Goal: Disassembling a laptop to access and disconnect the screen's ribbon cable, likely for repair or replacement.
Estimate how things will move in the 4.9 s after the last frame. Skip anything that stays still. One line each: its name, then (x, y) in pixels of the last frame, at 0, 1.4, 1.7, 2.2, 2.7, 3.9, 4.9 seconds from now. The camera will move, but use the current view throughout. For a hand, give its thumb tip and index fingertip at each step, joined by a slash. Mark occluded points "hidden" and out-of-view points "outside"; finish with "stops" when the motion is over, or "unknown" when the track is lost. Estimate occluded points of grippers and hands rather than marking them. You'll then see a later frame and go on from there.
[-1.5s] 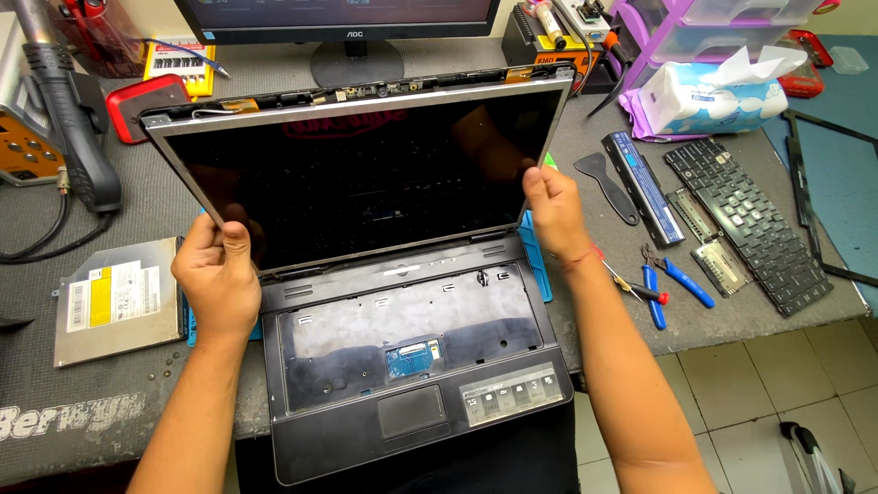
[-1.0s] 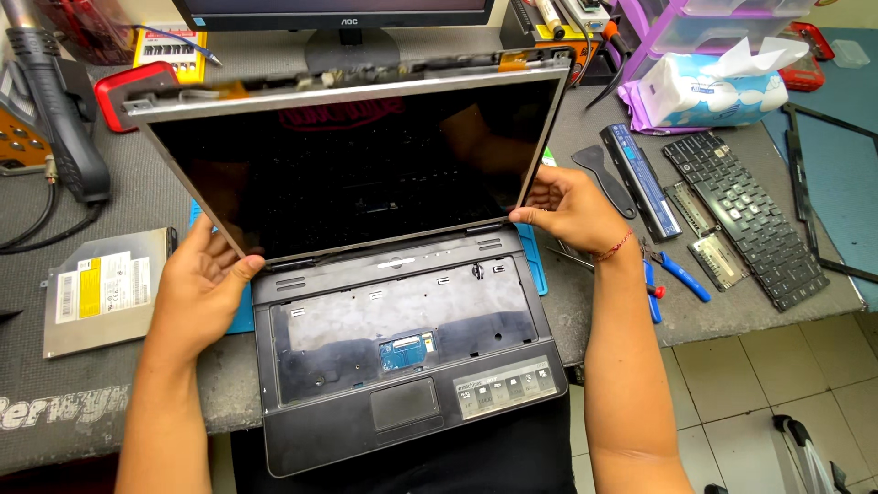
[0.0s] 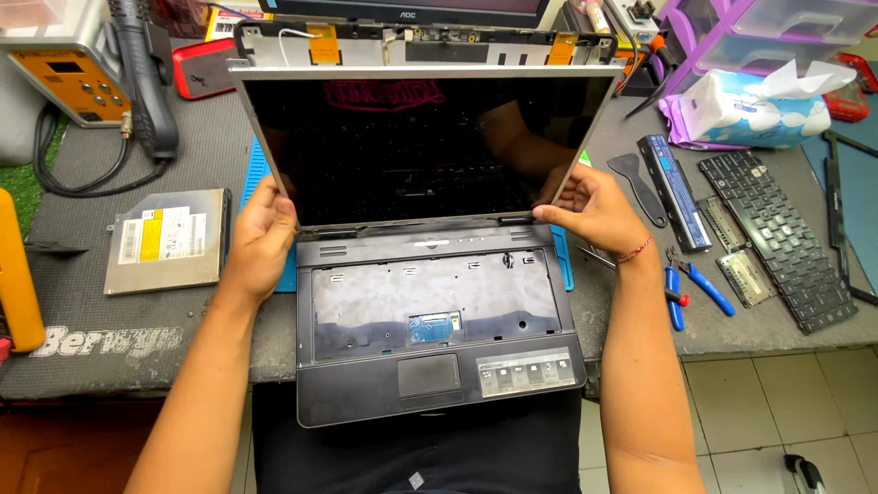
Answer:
metal tweezers: (594, 254) (575, 208) (618, 224) (513, 259) (507, 254) (518, 256) (582, 205)
left hand: (279, 200)/(297, 184) (272, 187)/(295, 187) (270, 182)/(296, 186) (270, 183)/(297, 187) (268, 182)/(297, 187) (269, 186)/(298, 189) (298, 207)/(306, 195)
right hand: (538, 215)/(545, 192) (589, 238)/(581, 218) (616, 241)/(614, 212) (490, 241)/(487, 242) (486, 233)/(482, 234) (496, 238)/(494, 240) (558, 190)/(577, 202)

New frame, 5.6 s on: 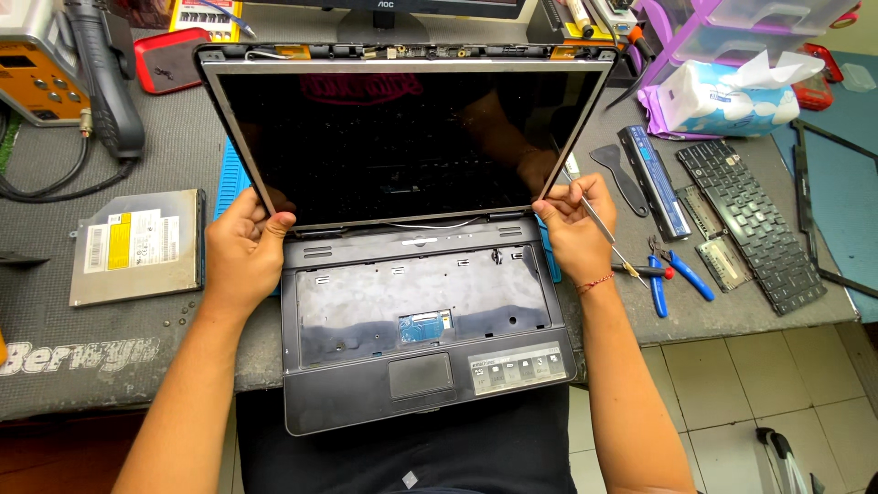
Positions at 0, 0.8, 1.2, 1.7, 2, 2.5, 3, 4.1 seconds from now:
silver-framed LCD panel: (407, 144) (421, 135) (431, 138) (429, 135) (415, 137) (418, 136) (429, 133) (409, 142)
left hand: (286, 210)/(285, 196) (290, 212)/(282, 194) (283, 214)/(277, 193) (291, 211)/(274, 203) (318, 202)/(300, 195) (329, 196)/(307, 195) (290, 224)/(294, 191) (296, 218)/(292, 192)
right hand: (542, 198)/(574, 198) (534, 200)/(563, 195) (535, 203)/(566, 198) (528, 204)/(561, 199) (529, 203)/(561, 198) (519, 200)/(559, 190) (518, 199)/(559, 190) (542, 202)/(576, 200)

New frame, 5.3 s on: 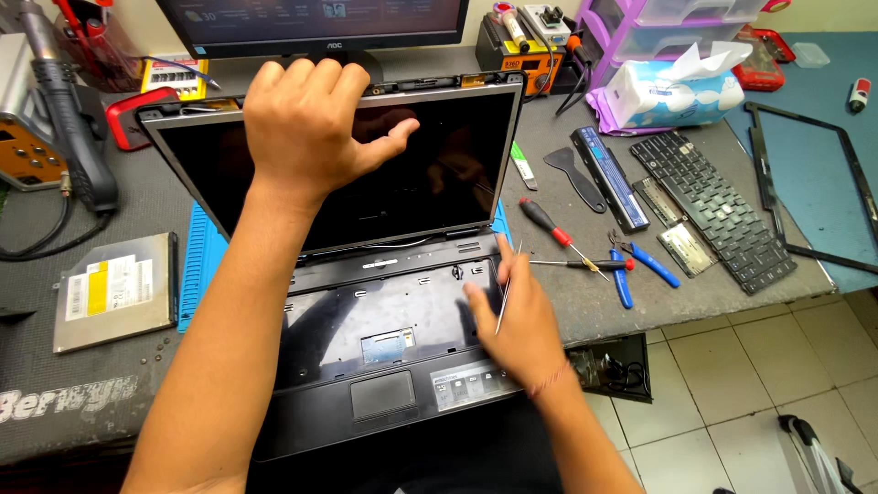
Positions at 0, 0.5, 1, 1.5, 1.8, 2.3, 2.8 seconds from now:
silver-framed LCD panel: (350, 172) (348, 157) (351, 157) (352, 159) (350, 154) (350, 157) (340, 161)
metal tweezers: (506, 292) (494, 315) (502, 316) (533, 214) (534, 213) (532, 221) (536, 227)
left hand: (415, 111)/(346, 98) (400, 68)/(347, 80) (391, 65)/(348, 68) (394, 68)/(349, 73) (401, 69)/(351, 69) (409, 62)/(362, 70) (503, 190)/(515, 181)
right hand: (470, 290)/(498, 285) (460, 311)/(486, 313) (469, 311)/(495, 270) (492, 226)/(523, 211) (492, 224)/(523, 207) (488, 232)/(525, 211) (490, 235)/(527, 214)

